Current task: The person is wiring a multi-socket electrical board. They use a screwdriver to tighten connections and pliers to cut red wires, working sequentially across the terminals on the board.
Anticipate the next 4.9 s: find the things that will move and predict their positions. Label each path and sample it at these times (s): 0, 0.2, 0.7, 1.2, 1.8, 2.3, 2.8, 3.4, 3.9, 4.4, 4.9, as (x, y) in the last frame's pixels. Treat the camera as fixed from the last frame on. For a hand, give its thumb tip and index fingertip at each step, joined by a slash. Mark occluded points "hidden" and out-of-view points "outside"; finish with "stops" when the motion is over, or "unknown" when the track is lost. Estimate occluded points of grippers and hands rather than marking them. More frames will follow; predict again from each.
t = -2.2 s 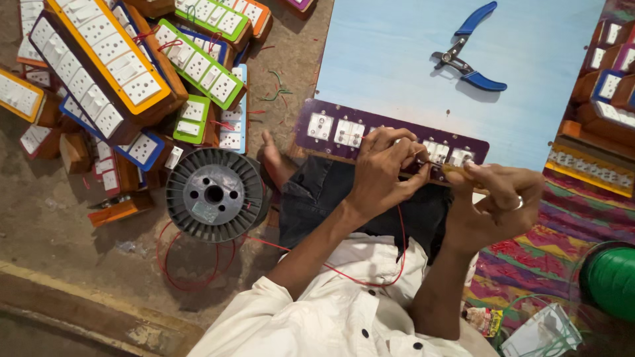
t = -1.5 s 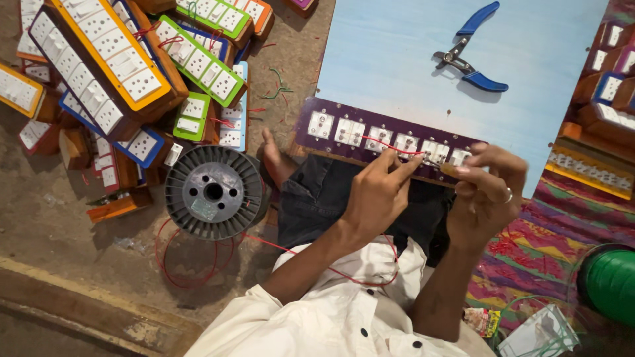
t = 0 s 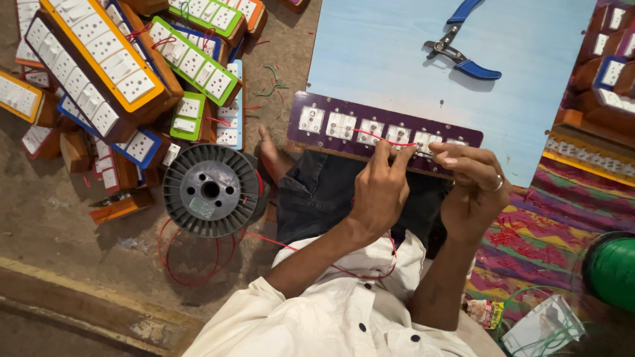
blue-handled wire cutter pliers: (452, 46) (452, 46) (452, 46) (452, 46) (452, 46) (452, 46) (452, 46) (452, 46) (511, 44) (401, 194) (387, 186)
yellow-handled screwdriver: (437, 157) (436, 156) (433, 154) (439, 156) (445, 159) (443, 160) (440, 162) (435, 103) (404, 110) stops
long red wire: (359, 277) (359, 277) (355, 275) (354, 277) (355, 276) (356, 275) (355, 276) (355, 279) (354, 275) (271, 234) (291, 220)
left hand: (399, 174)/(412, 146) (398, 175)/(412, 146) (402, 164)/(415, 145) (424, 160)/(427, 139) (424, 160)/(417, 147) (425, 163)/(420, 151) (422, 161)/(418, 152) (423, 159)/(420, 146) (421, 176)/(413, 161) (374, 154)/(372, 144) (386, 153)/(377, 146)
right hand: (464, 163)/(451, 161) (468, 160)/(454, 159) (461, 152)/(454, 143) (469, 164)/(461, 155) (462, 155)/(475, 153) (459, 165)/(463, 154) (451, 164)/(456, 150) (455, 102)/(478, 85) (480, 72)/(514, 29) (398, 202)/(385, 193) (376, 189)/(372, 171)

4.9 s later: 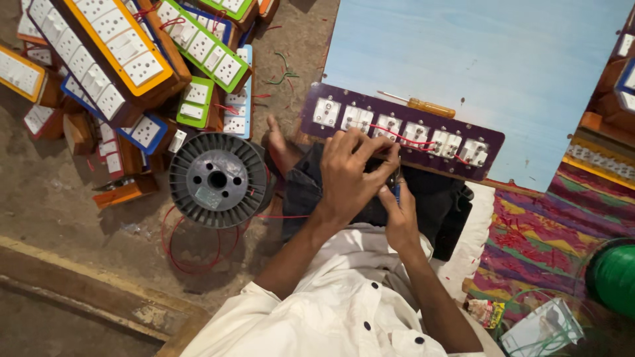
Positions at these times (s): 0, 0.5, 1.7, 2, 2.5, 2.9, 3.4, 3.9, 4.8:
blue-handled wire cutter pliers: (396, 184) (405, 186) (452, 185) (463, 186) (467, 187) (491, 187) (493, 88) (467, 76) (467, 76)
yellow-handled screwdriver: (419, 104) (419, 104) (419, 104) (419, 104) (419, 104) (419, 104) (419, 104) (455, 109) (461, 148)
long red wire: (296, 216) (297, 215) (304, 214) (301, 215) (294, 217) (301, 215) (296, 224) (295, 226) (306, 228)
left hand: (396, 150)/(387, 143) (393, 160)/(391, 150) (428, 158)/(421, 153) (438, 163)/(439, 151) (446, 179)/(433, 164) (471, 179)/(437, 158) (423, 170)/(410, 150) (416, 161)/(409, 135) (425, 158)/(422, 146)
right hand: (383, 187)/(380, 168) (387, 193)/(396, 171) (435, 190)/(463, 168) (445, 189)/(474, 166) (457, 192)/(476, 162) (470, 194)/(476, 163) (467, 102)/(502, 65) (449, 106)/(451, 99) (440, 149)/(471, 134)

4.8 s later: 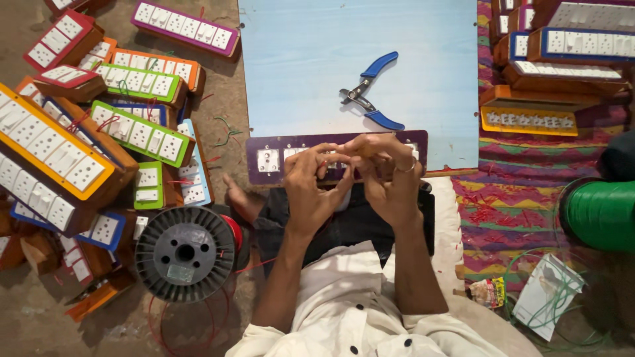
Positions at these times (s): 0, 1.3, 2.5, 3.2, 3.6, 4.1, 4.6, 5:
yellow-handled screwdriver: (365, 152) (360, 159) (373, 180) (377, 161) (384, 145) (359, 162) (366, 163) (356, 165)
long red wire: (263, 263) (258, 261) (246, 256) (249, 255) (253, 257) stops
left hand: (350, 167)/(343, 158) (343, 171)/(336, 161) (331, 153)/(324, 163) (337, 162)/(334, 155) (334, 166)/(340, 156) (344, 161)/(328, 161) (348, 162)/(334, 169) (336, 165)/(342, 155)
right hand: (355, 157)/(369, 138) (371, 182)/(365, 165) (352, 164)/(356, 157) (346, 165)/(356, 145) (370, 142)/(383, 122) (356, 160)/(366, 151) (363, 157)/(374, 148) (346, 161)/(357, 141)

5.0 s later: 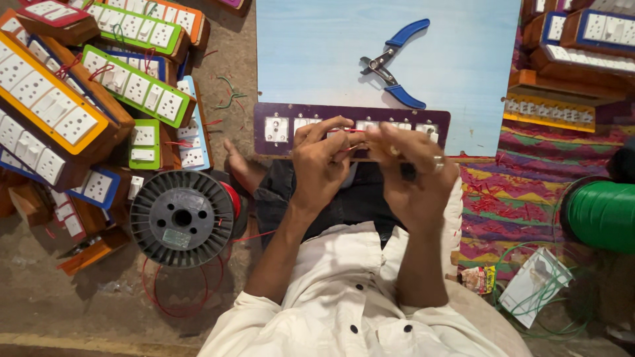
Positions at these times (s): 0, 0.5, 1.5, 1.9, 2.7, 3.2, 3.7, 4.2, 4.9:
yellow-handled screwdriver: (379, 148) (380, 147) (398, 141) (360, 139) (339, 151) (337, 145) (335, 144) (338, 143) (342, 146)
long red wire: (260, 235) (262, 235) (250, 237) (243, 237) (240, 241) (242, 239) (244, 239) stops
left hand: (353, 145)/(361, 135) (349, 145)/(362, 135) (346, 148)/(325, 145) (336, 140)/(313, 145) (318, 169)/(305, 173) (315, 153)/(312, 139) (315, 155)/(314, 140) (316, 148)/(317, 133) (326, 157)/(331, 129)
right hand: (369, 143)/(386, 122) (359, 157)/(381, 136) (412, 141)/(430, 124) (375, 136)/(373, 122) (322, 163)/(322, 157) (344, 141)/(334, 133) (347, 140)/(335, 144) (346, 140)/(333, 141) (336, 144)/(337, 135)

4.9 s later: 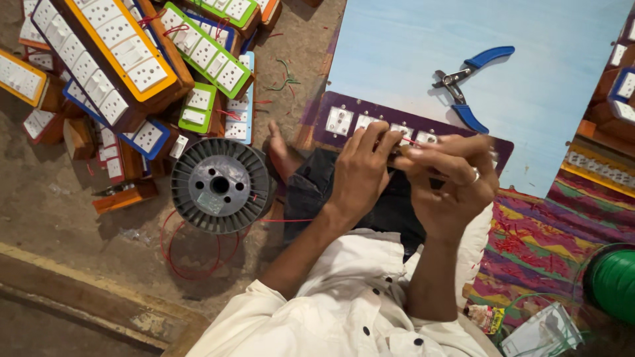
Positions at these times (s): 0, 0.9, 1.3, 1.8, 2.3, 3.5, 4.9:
blue-handled wire cutter pliers: (460, 83) (460, 83) (460, 83) (471, 79) (620, 126) (405, 201) (440, 180)
yellow-handled screwdriver: (409, 154) (409, 161) (450, 103) (398, 110) stops
long red wire: (292, 220) (289, 221) (283, 225) (291, 226) (295, 224) (281, 227) (282, 222)
left hand: (383, 161)/(398, 135) (396, 169)/(396, 143) (399, 155)/(398, 149) (402, 144)/(394, 140) (403, 137)/(400, 130) (395, 178)/(392, 168) (406, 152)/(411, 147)
right hand: (408, 150)/(417, 142) (399, 160)/(426, 146) (453, 105)/(483, 99) (458, 109)/(476, 49) (616, 137)/(592, 124) (390, 198)/(400, 178) (429, 184)/(453, 142)

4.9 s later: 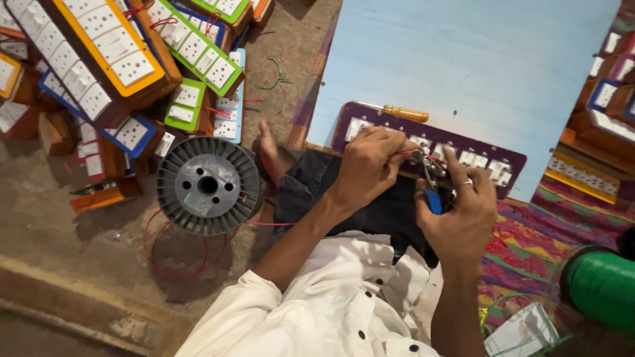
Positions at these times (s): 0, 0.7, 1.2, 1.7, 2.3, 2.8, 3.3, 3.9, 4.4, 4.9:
blue-handled wire cutter pliers: (434, 180) (481, 178) (480, 36) stops
yellow-handled screwdriver: (394, 111) (394, 111) (389, 112) (511, 135) (414, 177) (405, 180) (404, 179) (415, 168) (454, 134) (419, 154)
left hand: (401, 153)/(406, 148) (434, 162)/(412, 152) (395, 147)/(385, 143) (398, 148)/(387, 145) (389, 153)/(396, 141) (386, 151)/(396, 138) (385, 153)/(395, 141) (386, 150)/(397, 141) (405, 158)/(395, 145) (394, 153)/(390, 144)
right hand: (423, 185)/(447, 143) (442, 183)/(480, 151) (412, 108)/(406, 107) (527, 133)/(539, 110) (399, 161)/(407, 154) (395, 160)/(404, 160) (400, 159)/(403, 153) (396, 155)/(405, 153) (437, 140)/(463, 113) (425, 152)/(441, 144)

